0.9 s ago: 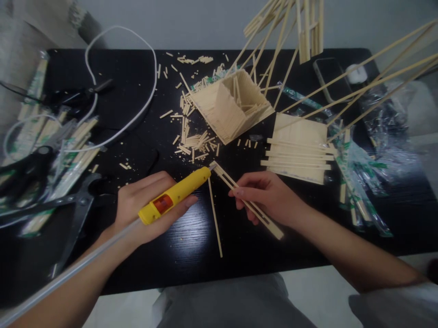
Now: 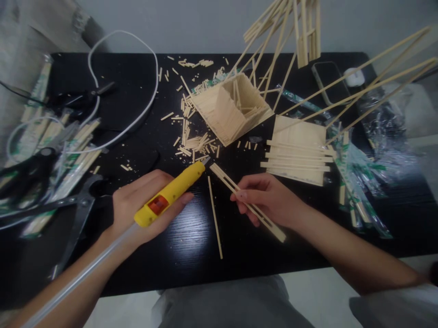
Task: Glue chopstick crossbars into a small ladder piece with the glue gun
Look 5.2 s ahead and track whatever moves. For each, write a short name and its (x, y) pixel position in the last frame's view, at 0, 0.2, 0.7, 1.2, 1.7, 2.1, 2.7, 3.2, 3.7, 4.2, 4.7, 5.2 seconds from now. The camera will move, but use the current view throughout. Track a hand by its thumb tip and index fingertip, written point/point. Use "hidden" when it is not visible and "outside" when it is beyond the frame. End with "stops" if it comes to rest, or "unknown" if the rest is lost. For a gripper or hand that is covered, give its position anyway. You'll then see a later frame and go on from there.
yellow hot glue gun: (171, 192) (170, 194) (175, 198) (172, 194) (172, 199) (178, 207) (174, 204) (174, 202) (176, 201) (175, 201) (173, 200) (172, 196)
small chopstick ladder piece: (247, 201) (242, 196) (240, 196) (240, 197) (242, 200) (247, 202) (250, 202) (250, 201) (248, 200) (248, 199) (243, 197) (243, 197)
left hand: (188, 192)/(180, 195) (186, 191)/(177, 198) (195, 196)/(172, 209) (189, 193)/(174, 204) (190, 197)/(183, 197) (197, 205)/(189, 201) (192, 200)/(186, 196) (194, 200)/(184, 197) (194, 197)/(185, 198) (193, 199)/(185, 197) (190, 197)/(175, 204) (188, 193)/(180, 195)
right hand: (232, 193)/(234, 200) (225, 197)/(233, 196) (224, 198)/(230, 198) (224, 198)/(230, 198) (225, 201)/(233, 200) (228, 201)/(234, 201) (233, 195)/(237, 202) (232, 195)/(235, 199) (228, 198)/(236, 199) (229, 194)/(235, 198) (224, 200)/(232, 198) (226, 200)/(233, 198)

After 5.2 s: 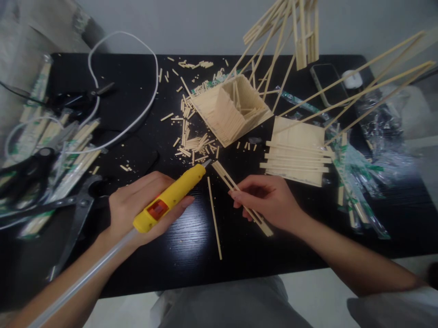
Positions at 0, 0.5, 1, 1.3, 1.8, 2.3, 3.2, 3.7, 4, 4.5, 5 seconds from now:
yellow hot glue gun: (171, 197) (171, 203) (177, 207) (173, 203) (172, 205) (187, 218) (177, 201) (146, 174) (162, 182) (164, 184) (165, 184)
small chopstick ladder piece: (242, 198) (249, 202) (252, 204) (251, 202) (250, 203) (249, 205) (248, 203) (239, 218) (234, 226) (233, 229) (234, 229)
left hand: (188, 194)/(179, 196) (188, 202)/(185, 195) (193, 202)/(188, 199) (195, 201)/(186, 196) (191, 204)/(186, 196) (205, 213)/(198, 207) (192, 197)/(188, 193) (192, 197)/(177, 188) (203, 215)/(178, 200) stops
right hand: (225, 201)/(233, 199) (231, 194)/(234, 202) (233, 193)/(236, 201) (235, 194)/(238, 202) (235, 196)/(237, 202) (232, 196)/(233, 203) (231, 197)/(233, 202) (225, 224)/(226, 220) (222, 234)/(223, 230) (223, 241)/(223, 234) (224, 240)/(224, 235)

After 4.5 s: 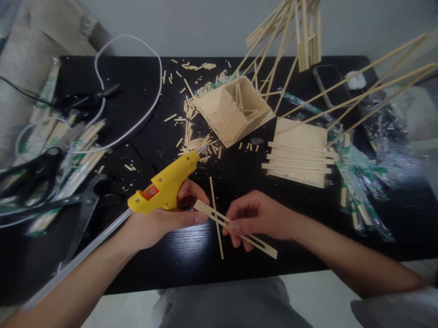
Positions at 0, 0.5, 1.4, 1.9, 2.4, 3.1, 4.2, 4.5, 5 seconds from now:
yellow hot glue gun: (168, 183) (168, 183) (183, 197) (183, 197) (183, 197) (176, 188) (168, 178) stops
small chopstick ladder piece: (235, 229) (236, 229) (243, 235) (244, 235) (243, 234) (236, 225) (228, 221) stops
left hand: (208, 215)/(179, 199) (206, 216)/(179, 200) (221, 229)/(196, 215) (220, 227)/(196, 214) (221, 228)/(193, 214) (214, 215)/(189, 207) (208, 204)/(180, 194) stops
right hand: (226, 240)/(225, 234) (226, 239)/(226, 234) (218, 230)/(223, 238) (219, 231)/(224, 238) (219, 230)/(224, 237) (219, 223)/(220, 231) stops

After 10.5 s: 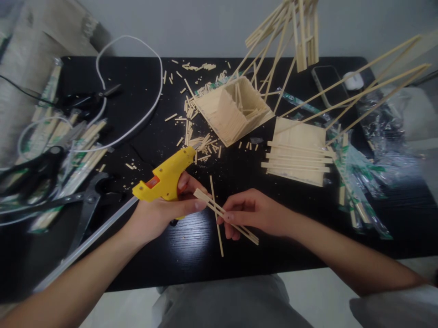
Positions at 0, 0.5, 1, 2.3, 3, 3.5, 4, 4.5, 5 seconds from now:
yellow hot glue gun: (168, 175) (167, 176) (168, 175) (168, 176) (169, 175) (167, 174) (149, 171) (172, 182) (180, 191)
small chopstick ladder piece: (227, 217) (227, 217) (226, 217) (226, 217) (227, 217) (229, 216) (232, 202) (236, 192) (235, 193)
left hand: (205, 203)/(179, 191) (206, 201)/(180, 191) (206, 201)/(180, 191) (205, 202)/(179, 191) (206, 200)/(180, 191) (205, 194)/(180, 188) (178, 165)/(175, 183) (190, 187)/(181, 186) (200, 194)/(186, 199)
right hand: (220, 218)/(220, 225) (221, 218)/(219, 224) (221, 219)/(218, 223) (221, 228)/(219, 225) (220, 230)/(218, 225) (222, 219)/(215, 224) (224, 197)/(220, 207) (226, 190)/(222, 193) (226, 192)/(222, 194)

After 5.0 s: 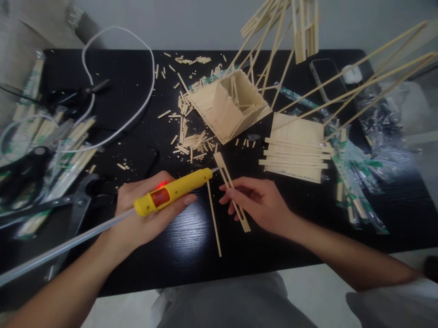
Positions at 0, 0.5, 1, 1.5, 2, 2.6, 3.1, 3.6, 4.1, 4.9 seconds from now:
yellow hot glue gun: (174, 191) (174, 192) (175, 193) (175, 195) (175, 195) (171, 192) (166, 188) (165, 188) (170, 192) (172, 193)
left hand: (195, 195)/(181, 199) (192, 195)/(181, 198) (195, 196)/(183, 199) (194, 195)/(179, 202) (195, 194)/(176, 203) (191, 190)/(171, 202) (186, 187)/(167, 200) (184, 188)/(165, 201) (190, 192)/(168, 205) (192, 191)/(167, 207)

